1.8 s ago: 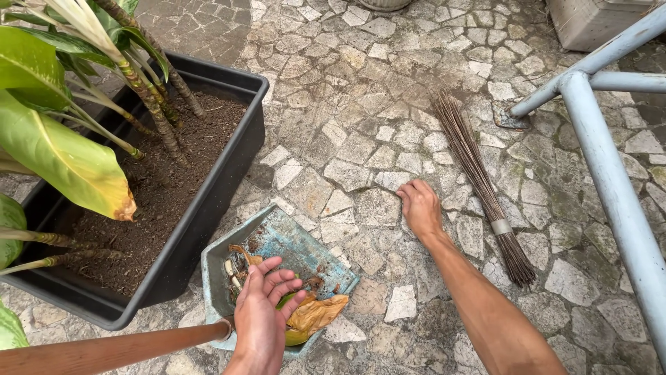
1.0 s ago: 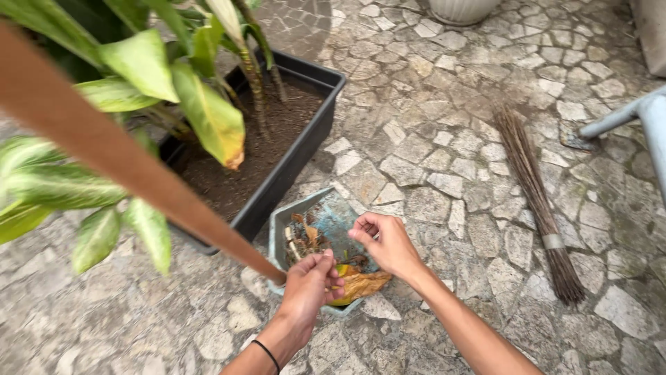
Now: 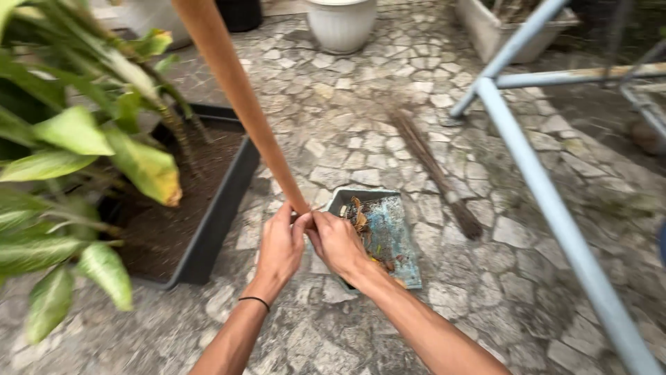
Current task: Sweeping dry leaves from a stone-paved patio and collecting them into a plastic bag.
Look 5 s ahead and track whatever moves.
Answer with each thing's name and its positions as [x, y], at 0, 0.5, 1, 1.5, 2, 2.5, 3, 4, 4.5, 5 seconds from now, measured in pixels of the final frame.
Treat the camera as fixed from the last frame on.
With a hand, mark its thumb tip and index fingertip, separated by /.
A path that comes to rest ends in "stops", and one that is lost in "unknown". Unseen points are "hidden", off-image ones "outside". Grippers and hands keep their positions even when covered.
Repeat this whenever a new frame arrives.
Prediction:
blue long-handled dustpan: [364, 231] [377, 235] [393, 234] stops
pile of dry yellow and brown leaves: [369, 245] [379, 260] [406, 272] stops
left hand: [305, 212]/[304, 207] [354, 234]/[330, 222] [523, 304]/[526, 295] [568, 352]/[572, 348] [538, 372]/[538, 364] outside/[580, 335] outside outside [471, 292]/[469, 289] [421, 227]/[418, 221]
right hand: [309, 230]/[310, 220] [407, 257]/[410, 234] [547, 336]/[526, 346] outside outside outside outside outside outside [441, 259]/[437, 248]

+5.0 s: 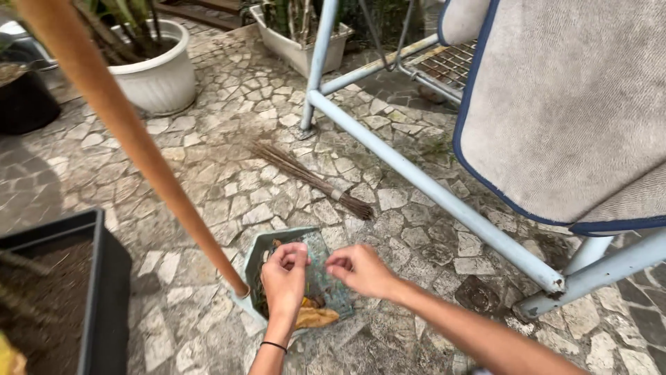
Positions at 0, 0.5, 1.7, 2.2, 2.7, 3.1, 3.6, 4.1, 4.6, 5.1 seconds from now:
blue long-handled dustpan: [302, 281] [302, 281] [302, 281] [302, 281] [302, 281] [302, 281] [297, 280] [269, 237] [279, 230] [292, 202]
pile of dry yellow and brown leaves: [310, 310] [310, 310] [310, 310] [310, 310] [310, 310] [310, 310] [297, 292] [261, 260] [267, 283] [257, 267]
tuft of green weeds: hidden [418, 135] [430, 154] [437, 148] [368, 179] [336, 237] [305, 276] [288, 246] [293, 245] [292, 250]
left hand: [303, 252]/[299, 248] [315, 141]/[323, 130] [350, 140]/[357, 136] [350, 152]/[356, 147] [351, 168]/[361, 166] [327, 206]/[327, 203] [257, 257]/[255, 238] [249, 195]/[255, 193] [267, 190]/[272, 181] [304, 177]/[310, 164]
right hand: [329, 270]/[322, 263] [325, 130]/[324, 137] [433, 156]/[435, 152] [437, 138]/[435, 145] [372, 169]/[364, 157] [413, 162]/[414, 153] [406, 152]/[405, 148] [418, 170]/[420, 158] [414, 165]/[409, 165] [415, 156]/[412, 157]

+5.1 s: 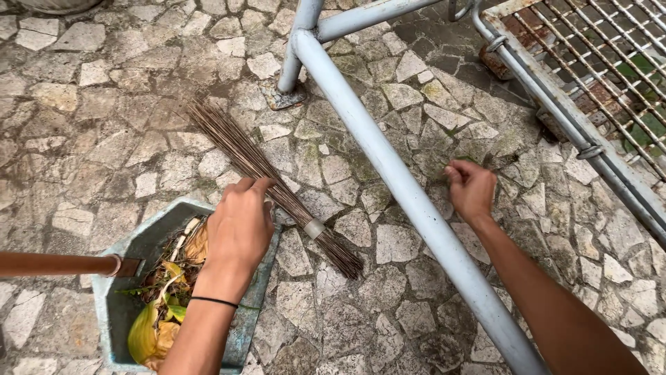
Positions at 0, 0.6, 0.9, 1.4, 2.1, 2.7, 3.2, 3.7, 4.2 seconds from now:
left hand: [251, 210]/[267, 180] [179, 191]/[187, 180] [293, 191]/[301, 180] [353, 169]/[362, 165] [371, 170]/[379, 165] [374, 165]/[383, 161] [360, 166]/[372, 163] [355, 167]/[366, 161] [332, 169]/[346, 164]
right hand: [451, 170]/[445, 168] [291, 244]/[272, 230] [472, 172]/[485, 146] [471, 167]/[468, 164] [482, 175]/[493, 164] [489, 165]/[488, 163] [536, 154]/[538, 151] [509, 154]/[513, 152] [505, 144]/[504, 141]

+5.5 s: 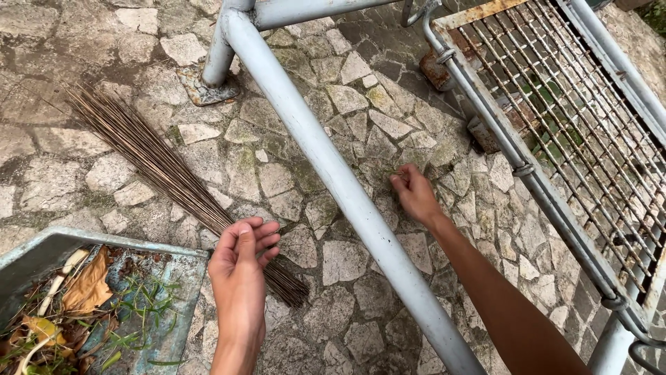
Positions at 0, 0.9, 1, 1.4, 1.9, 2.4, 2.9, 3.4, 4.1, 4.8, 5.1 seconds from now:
left hand: [244, 226]/[262, 221] [255, 227]/[276, 223] [252, 228]/[273, 224] [241, 234]/[261, 230] [179, 273]/[199, 259] [201, 292]/[206, 276] [302, 223]/[307, 202] [259, 194]/[280, 203] [265, 230]/[275, 219] [241, 224]/[254, 233] [119, 306]/[118, 308]
right hand: [394, 178]/[393, 176] [422, 154]/[418, 159] [402, 162]/[399, 164] [370, 191]/[364, 173] [383, 169]/[387, 156] [255, 285]/[246, 266] [381, 209]/[371, 192] [391, 190]/[384, 182] [354, 175]/[348, 173] [366, 189]/[361, 189] [236, 252]/[232, 245]

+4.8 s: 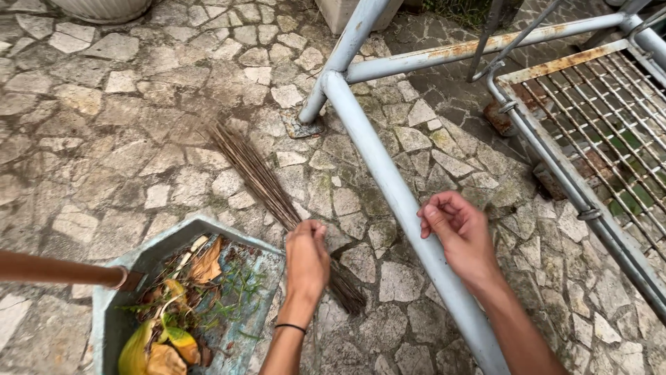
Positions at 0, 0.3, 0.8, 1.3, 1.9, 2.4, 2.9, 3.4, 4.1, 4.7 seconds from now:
blue long-handled dustpan: [187, 297] [187, 297] [187, 297] [187, 297] [132, 191] hidden hidden hidden hidden hidden
stick hand broom: [283, 210] [283, 210] [283, 210] [288, 207] [260, 101] hidden hidden hidden hidden hidden
pile of dry yellow and brown leaves: [172, 323] [172, 323] [172, 323] [172, 323] [147, 227] hidden hidden hidden hidden hidden
tuft of green weeds: [239, 286] [239, 286] [239, 286] [239, 286] [182, 156] hidden hidden hidden hidden hidden
left hand: [320, 234]/[328, 243] [236, 274]/[234, 276] [223, 294]/[210, 273] [120, 264]/outside outside unknown
right hand: [428, 213]/[424, 212] [318, 249]/[315, 244] [243, 287]/[236, 279] [314, 253]/[317, 223] [240, 73]/[232, 70] unknown

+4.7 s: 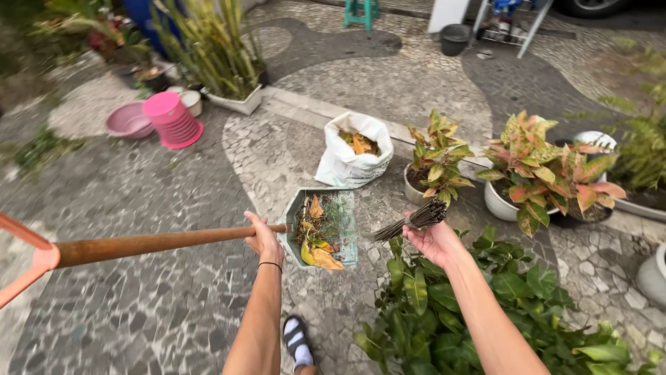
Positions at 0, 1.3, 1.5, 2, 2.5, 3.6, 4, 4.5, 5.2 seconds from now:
blue long-handled dustpan: [321, 227] [373, 132] [373, 136] [381, 120] [375, 124] [375, 105] [374, 106] [374, 99] [346, 200]
stick hand broom: [412, 221] [377, 145] [374, 145] [378, 132] [366, 131] [372, 145] [379, 151] [381, 146] [355, 218]
pile of dry yellow and brown leaves: [316, 242] [367, 118] [366, 121] [376, 108] stops
left hand: [246, 212]/[266, 221] [355, 119]/[362, 119] [359, 123]/[362, 125] [354, 123]/[361, 120] [341, 128]/[346, 125] [343, 116]/[346, 111] [342, 116]/[347, 111] [349, 105]/[352, 100] [347, 176]/[347, 179]
right hand: [420, 210]/[407, 211] [380, 153]/[377, 153] [376, 153]/[374, 152] [381, 139]/[379, 138] [366, 140]/[370, 139] [382, 163]/[374, 155] [388, 161]/[383, 158] [385, 150]/[388, 153] [362, 228]/[365, 224]

